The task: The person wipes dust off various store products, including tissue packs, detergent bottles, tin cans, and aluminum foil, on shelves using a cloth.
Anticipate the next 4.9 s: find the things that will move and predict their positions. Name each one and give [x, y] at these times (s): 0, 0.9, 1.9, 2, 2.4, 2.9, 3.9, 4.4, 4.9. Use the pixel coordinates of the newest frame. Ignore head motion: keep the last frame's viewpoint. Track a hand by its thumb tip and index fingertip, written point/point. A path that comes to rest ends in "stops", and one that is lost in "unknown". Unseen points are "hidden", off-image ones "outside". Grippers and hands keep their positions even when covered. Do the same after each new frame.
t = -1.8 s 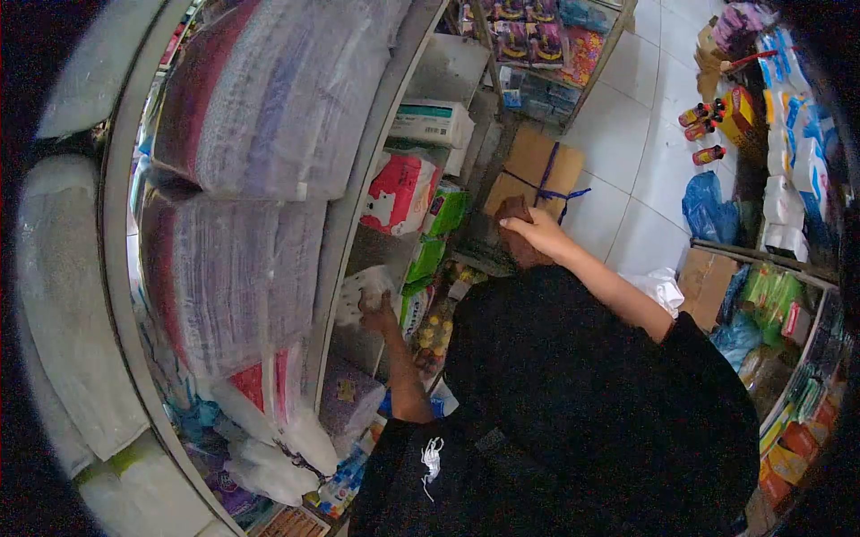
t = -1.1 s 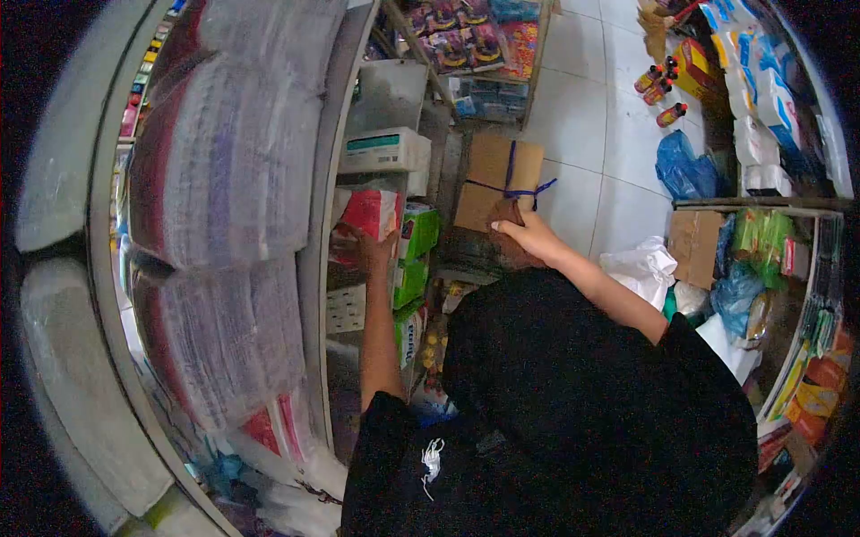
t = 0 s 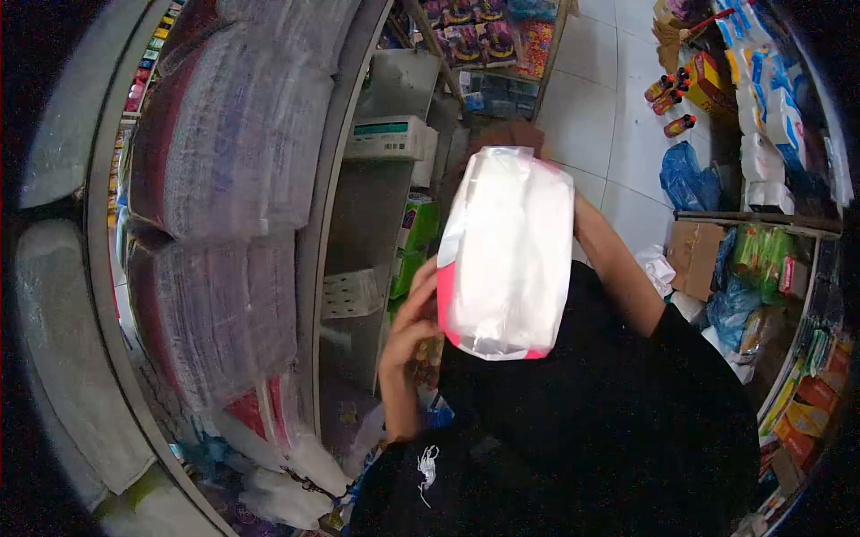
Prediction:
brown cloth: [508, 137] [414, 260] [416, 412] [417, 410] [358, 314] [417, 435] [423, 503] [425, 519] [430, 498]
red and white Glee tissue pack: [505, 255] [436, 373] [422, 359] [431, 344] [454, 371] [424, 405] outside outside outside
left hand: [444, 325]/[449, 280] [442, 223]/[467, 225] [444, 258]/[464, 245] [443, 247]/[463, 237] [414, 252]/[432, 229] [406, 311]/[442, 287] [383, 488]/[393, 466] [396, 497]/[406, 476] [414, 502]/[422, 480]
right hand: [525, 161]/[506, 168] [448, 312]/[444, 291] [473, 427]/[455, 409] [468, 422]/[453, 404] [407, 334]/[402, 304] [459, 446]/[432, 435] [456, 424]/[460, 420] [464, 523]/[457, 520] [456, 507]/[456, 488]

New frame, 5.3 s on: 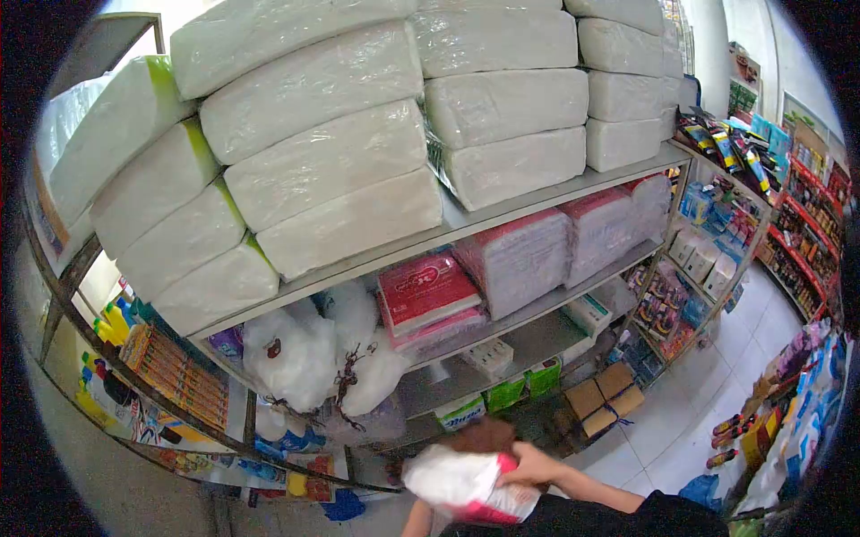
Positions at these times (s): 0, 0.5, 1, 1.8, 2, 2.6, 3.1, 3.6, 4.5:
brown cloth: [484, 438] [541, 400] [560, 372] [536, 394] [510, 430] [559, 418] [654, 335] [659, 353] [613, 385]
red and white Glee tissue pack: [470, 485] [487, 461] [504, 440] [516, 443] [491, 404] [549, 414] [621, 387] [625, 369] [540, 340]
left hand: [441, 441]/[458, 440] [446, 448]/[463, 447] [466, 437]/[480, 452] [492, 426]/[498, 438] [449, 411]/[459, 415] [508, 415]/[521, 421] [609, 361]/[607, 377] [610, 346]/[612, 359] [522, 325]/[523, 334]
right hand: [493, 485]/[498, 457] [531, 413]/[531, 405] [551, 394]/[548, 398] [531, 424]/[537, 405] [531, 459]/[525, 432] [563, 448]/[563, 437] [647, 358]/[646, 343] [658, 376]/[655, 362] [621, 404]/[618, 400]

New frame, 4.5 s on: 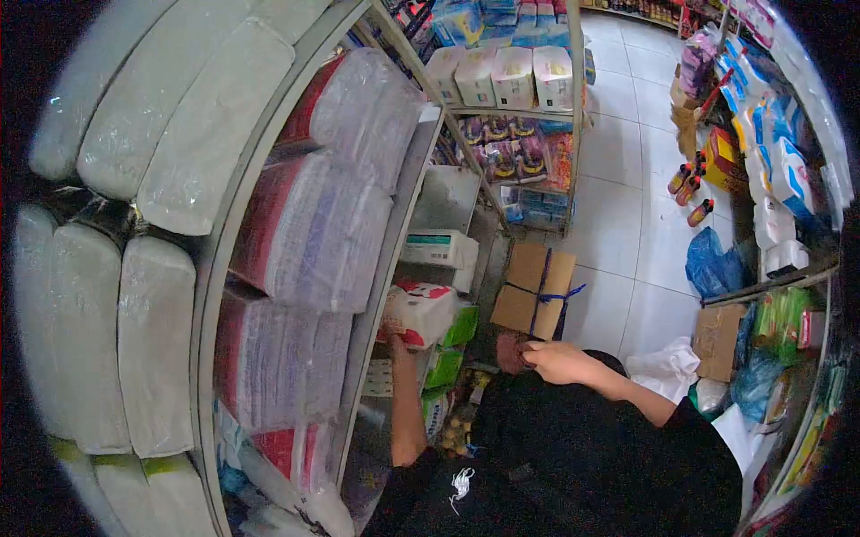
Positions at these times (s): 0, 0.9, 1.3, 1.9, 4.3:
left hand: [387, 323]/[399, 321] [407, 336]/[408, 334] [425, 335]/[434, 331] [398, 363]/[378, 365] [392, 379]/[378, 371]

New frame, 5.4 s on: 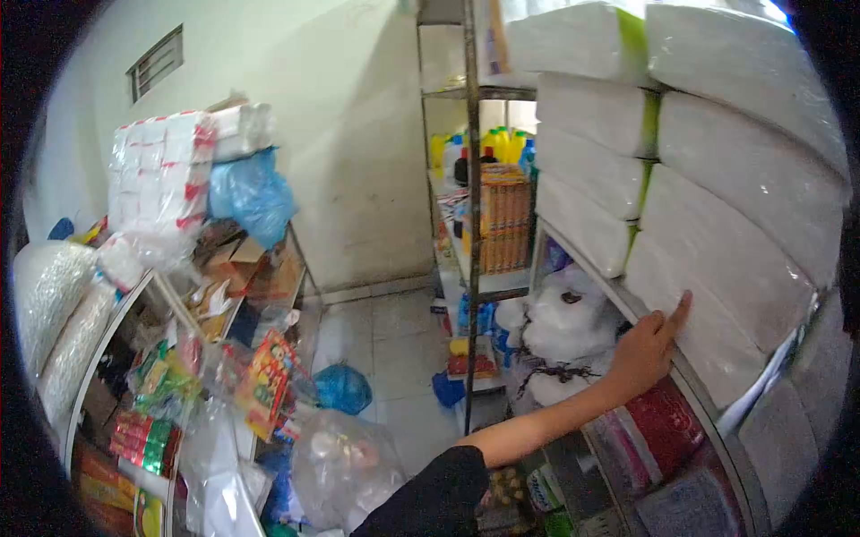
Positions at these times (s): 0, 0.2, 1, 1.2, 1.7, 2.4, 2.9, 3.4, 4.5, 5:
brown cloth: hidden hidden hidden hidden hidden [439, 415] [426, 450] [408, 447] [410, 434] [400, 452]
teal and white Posy tissue pack: hidden hidden hidden hidden [457, 475] [433, 463] [421, 462] [415, 468] [399, 466] [383, 460]
left hand: [665, 345]/[683, 291] [663, 345]/[682, 293] [673, 364]/[686, 316] [596, 404]/[605, 390] [469, 438]/[470, 446] [441, 424]/[440, 428] [434, 413]/[435, 427] [428, 419]/[433, 426] [417, 415]/[426, 421] [411, 403]/[407, 419]

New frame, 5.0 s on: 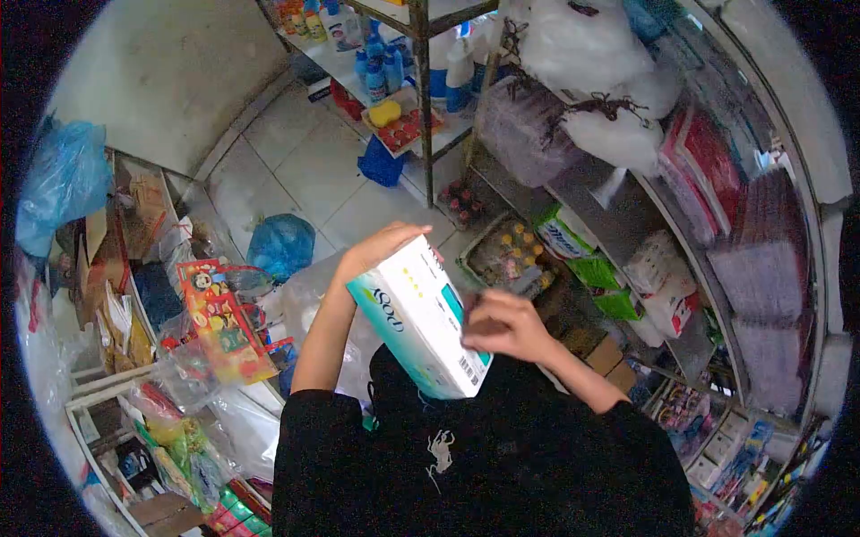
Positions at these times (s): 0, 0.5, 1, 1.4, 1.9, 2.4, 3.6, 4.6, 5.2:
brown cloth: [481, 322] [485, 280] [490, 335] [449, 280] [434, 284] [475, 265] [459, 368] [494, 267] [516, 322]
teal and white Posy tissue pack: [421, 318] [435, 316] [470, 307] [475, 318] [480, 324] [477, 315] [458, 303] [475, 311] [478, 306]
left hand: [431, 234]/[437, 259] [465, 235]/[462, 256] [486, 242]/[483, 243] [477, 250]/[486, 244] [485, 238]/[474, 246] [483, 246]/[484, 245] [468, 236]/[468, 251] [477, 240]/[477, 252] [480, 238]/[474, 245]
right hand: [470, 344]/[476, 325] [476, 289]/[486, 276] [483, 358]/[490, 339] [452, 308]/[462, 291] [443, 311]/[446, 293] [464, 288]/[481, 274] [463, 398]/[463, 375] [486, 276]/[495, 264] [498, 362]/[505, 304]

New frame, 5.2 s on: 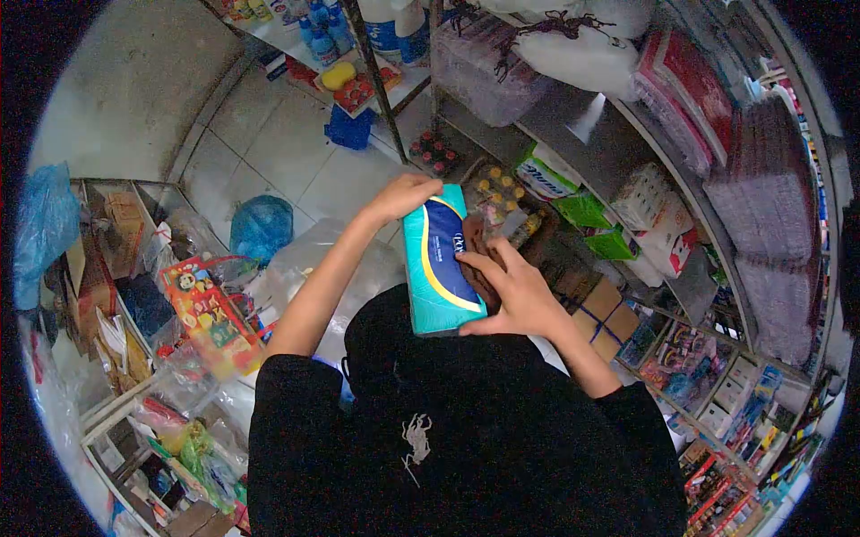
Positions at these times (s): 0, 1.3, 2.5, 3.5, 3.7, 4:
brown cloth: [484, 275] [497, 295] [506, 251] [681, 305] [695, 310] [712, 316]
teal and white Posy tissue pack: [442, 260] [431, 285] [486, 314] [659, 371] [675, 353] [711, 300]
left hand: [439, 186]/[436, 194] [469, 181]/[458, 201] [508, 235]/[514, 248] [693, 367]/[700, 354] [681, 351]/[687, 342] [581, 286]/[560, 283]
right hand: [468, 323]/[467, 255] [487, 248]/[486, 228] [520, 269]/[514, 257] [666, 379]/[664, 358] [679, 362]/[673, 344] [726, 315]/[716, 301]

